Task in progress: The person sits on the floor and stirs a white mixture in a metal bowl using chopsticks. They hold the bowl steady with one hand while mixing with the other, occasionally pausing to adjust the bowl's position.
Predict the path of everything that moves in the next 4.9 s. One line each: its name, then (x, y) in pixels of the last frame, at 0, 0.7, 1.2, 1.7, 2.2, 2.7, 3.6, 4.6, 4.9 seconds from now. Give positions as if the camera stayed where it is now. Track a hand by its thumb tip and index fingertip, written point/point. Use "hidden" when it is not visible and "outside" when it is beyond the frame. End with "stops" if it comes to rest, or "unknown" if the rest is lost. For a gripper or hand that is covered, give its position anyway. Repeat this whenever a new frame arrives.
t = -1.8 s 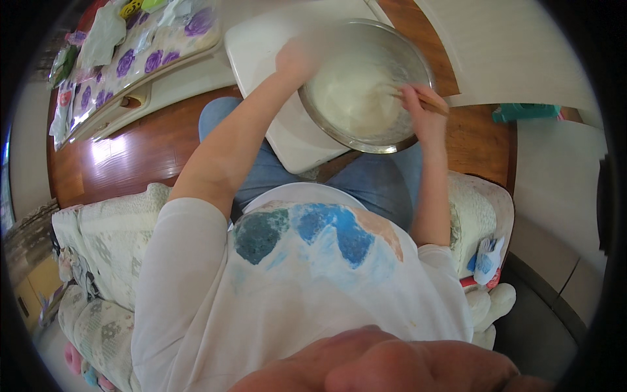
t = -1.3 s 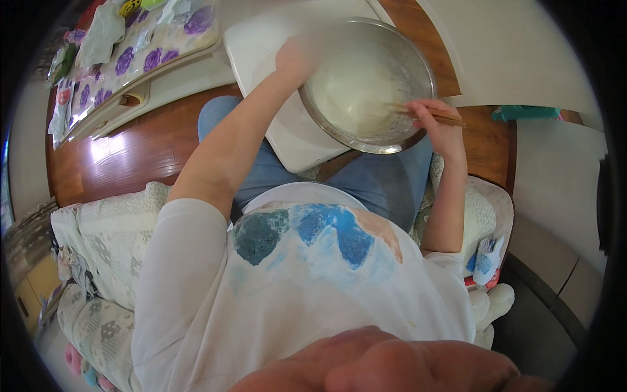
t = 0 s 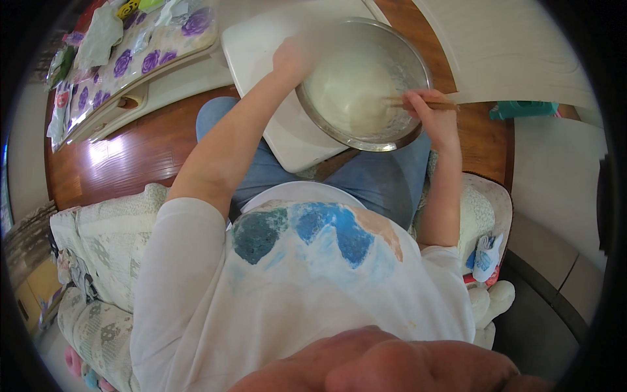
pair of wooden chopsticks: (419, 104) (422, 97) (413, 113) (382, 108) (389, 87) (414, 95) (373, 99) (422, 101) (380, 88)
right hand: (409, 92)/(407, 92) (413, 85)/(411, 85) (405, 104)/(402, 104) (364, 109)/(361, 106) (371, 77)/(368, 75) (405, 84)/(399, 83) (360, 94)/(356, 95) (413, 89)/(408, 91) (367, 79)/(362, 81)

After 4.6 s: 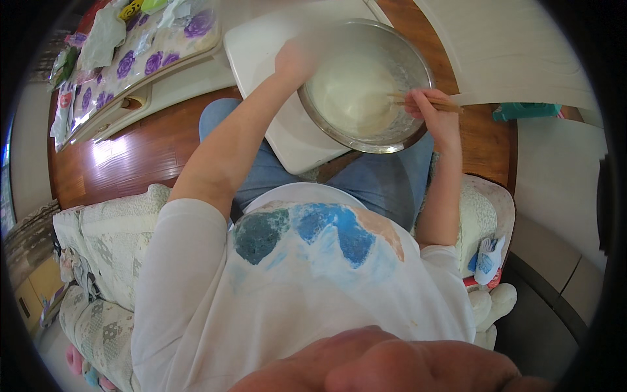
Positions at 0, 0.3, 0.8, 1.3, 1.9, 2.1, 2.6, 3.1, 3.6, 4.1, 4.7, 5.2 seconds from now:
pair of wooden chopsticks: (424, 103) (382, 89) (416, 94) (404, 109) (387, 102) (400, 106) (388, 90) (371, 91) (403, 111) (393, 87) (375, 93) (399, 114)
right hand: (415, 91)/(410, 93) (369, 81)/(364, 82) (407, 81)/(401, 82) (397, 101)/(391, 104) (376, 96)/(371, 99) (391, 96)/(385, 101) (381, 79)/(376, 83) (359, 83)/(354, 85) (391, 103)/(386, 106) (385, 75)/(379, 77) (364, 84)/(359, 86) (388, 103)/(383, 107)

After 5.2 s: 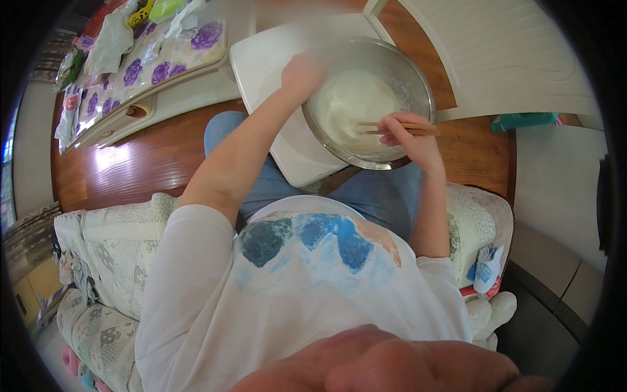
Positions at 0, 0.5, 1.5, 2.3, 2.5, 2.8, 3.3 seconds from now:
pair of wooden chopsticks: (398, 128) (397, 115) (370, 121) (378, 97) (421, 97) (434, 125) (416, 99)
right hand: (388, 119)/(383, 122) (391, 105)/(385, 107) (359, 115)/(356, 116) (367, 84)/(365, 84) (411, 81)/(407, 83) (425, 111)/(420, 117) (409, 83)/(402, 85)

